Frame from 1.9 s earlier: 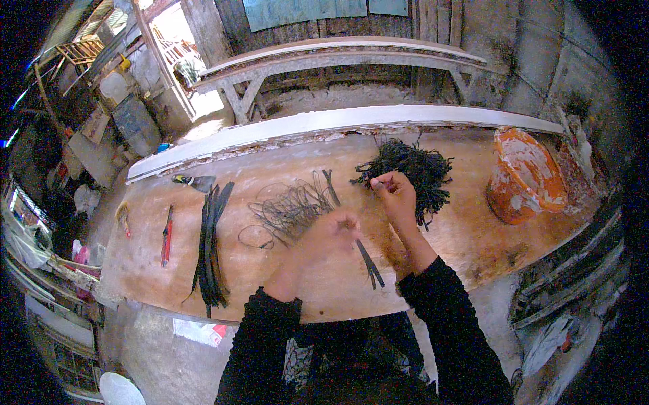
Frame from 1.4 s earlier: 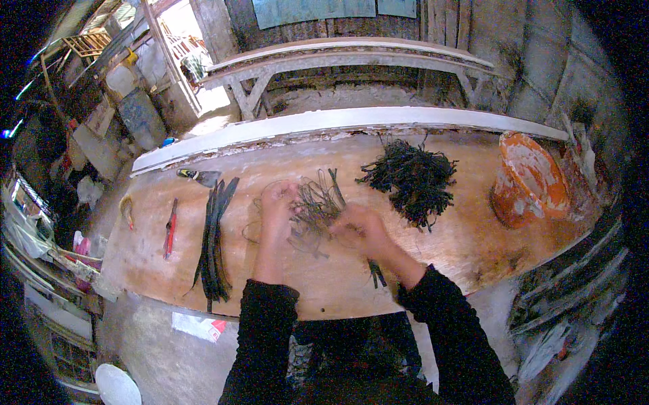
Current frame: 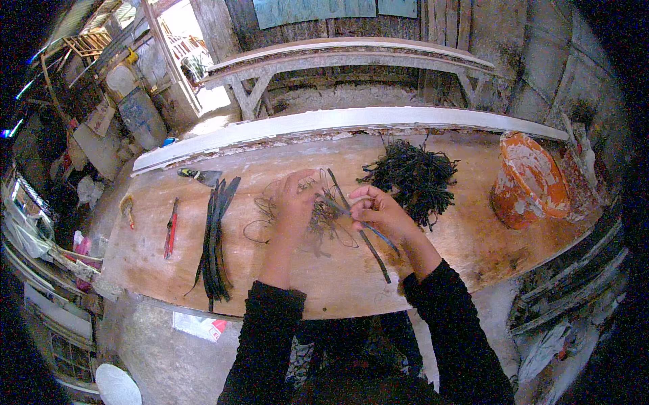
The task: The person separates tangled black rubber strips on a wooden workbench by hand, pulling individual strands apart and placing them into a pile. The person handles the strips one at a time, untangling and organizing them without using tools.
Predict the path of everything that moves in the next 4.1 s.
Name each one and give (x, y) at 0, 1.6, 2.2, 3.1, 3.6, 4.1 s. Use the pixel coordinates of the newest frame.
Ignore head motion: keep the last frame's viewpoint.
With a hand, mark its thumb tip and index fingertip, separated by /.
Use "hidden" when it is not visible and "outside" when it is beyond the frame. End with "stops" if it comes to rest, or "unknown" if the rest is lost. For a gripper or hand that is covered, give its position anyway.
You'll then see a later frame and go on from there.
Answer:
flat black rubber strip: (363, 224) (382, 171) (344, 147) (331, 166) (336, 180) (373, 211)
thin black rubber loop: (318, 194) (328, 207) hidden hidden hidden hidden
left hand: (310, 196)/(324, 184) (325, 206)/(324, 203) (343, 200)/(342, 200) (346, 205)/(348, 205) (345, 206)/(346, 209) (368, 238)/(365, 242)
right hand: (355, 213)/(352, 198) (438, 165)/(434, 147) (361, 200)/(359, 200) (352, 210)/(356, 207) (360, 200)/(361, 200) (372, 187)/(374, 181)

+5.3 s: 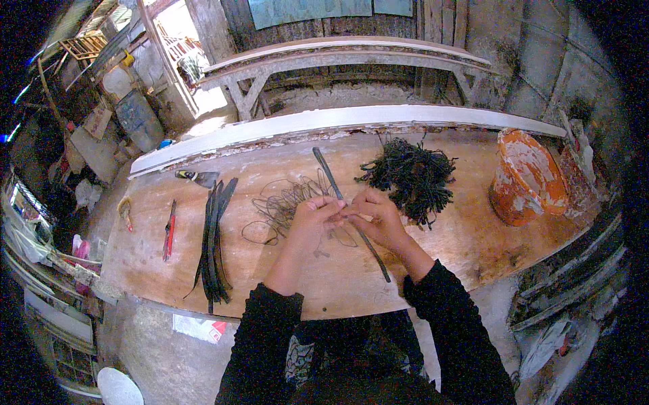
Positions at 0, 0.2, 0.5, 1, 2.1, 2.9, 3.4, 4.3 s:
flat black rubber strip: (327, 171) (327, 196) (311, 195) (317, 172) (361, 187) (345, 205) (342, 206) (350, 206)
left hand: (338, 202)/(340, 205) (339, 200)/(341, 201) (345, 205)/(347, 203) (342, 202)/(336, 204) (339, 212)/(332, 199) (344, 207)/(335, 194) (345, 211)/(338, 191) (344, 204)/(345, 201)
right hand: (351, 218)/(348, 211) (355, 204)/(358, 205) (358, 199)/(356, 200) (351, 210)/(350, 211) (352, 216)/(348, 213) (354, 208)/(353, 203) stops

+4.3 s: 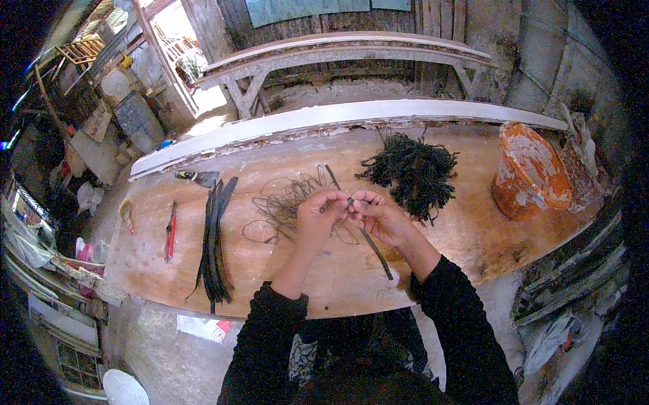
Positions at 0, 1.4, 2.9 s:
flat black rubber strip: (350, 204) (354, 199) (375, 184)
thin black rubber loop: (341, 210) (337, 201) (342, 188)
left hand: (344, 201)/(345, 199) (341, 199)/(335, 182) (319, 190)/(315, 187)
right hand: (357, 201)/(353, 199) (375, 184)/(378, 180) (376, 185)/(367, 174)

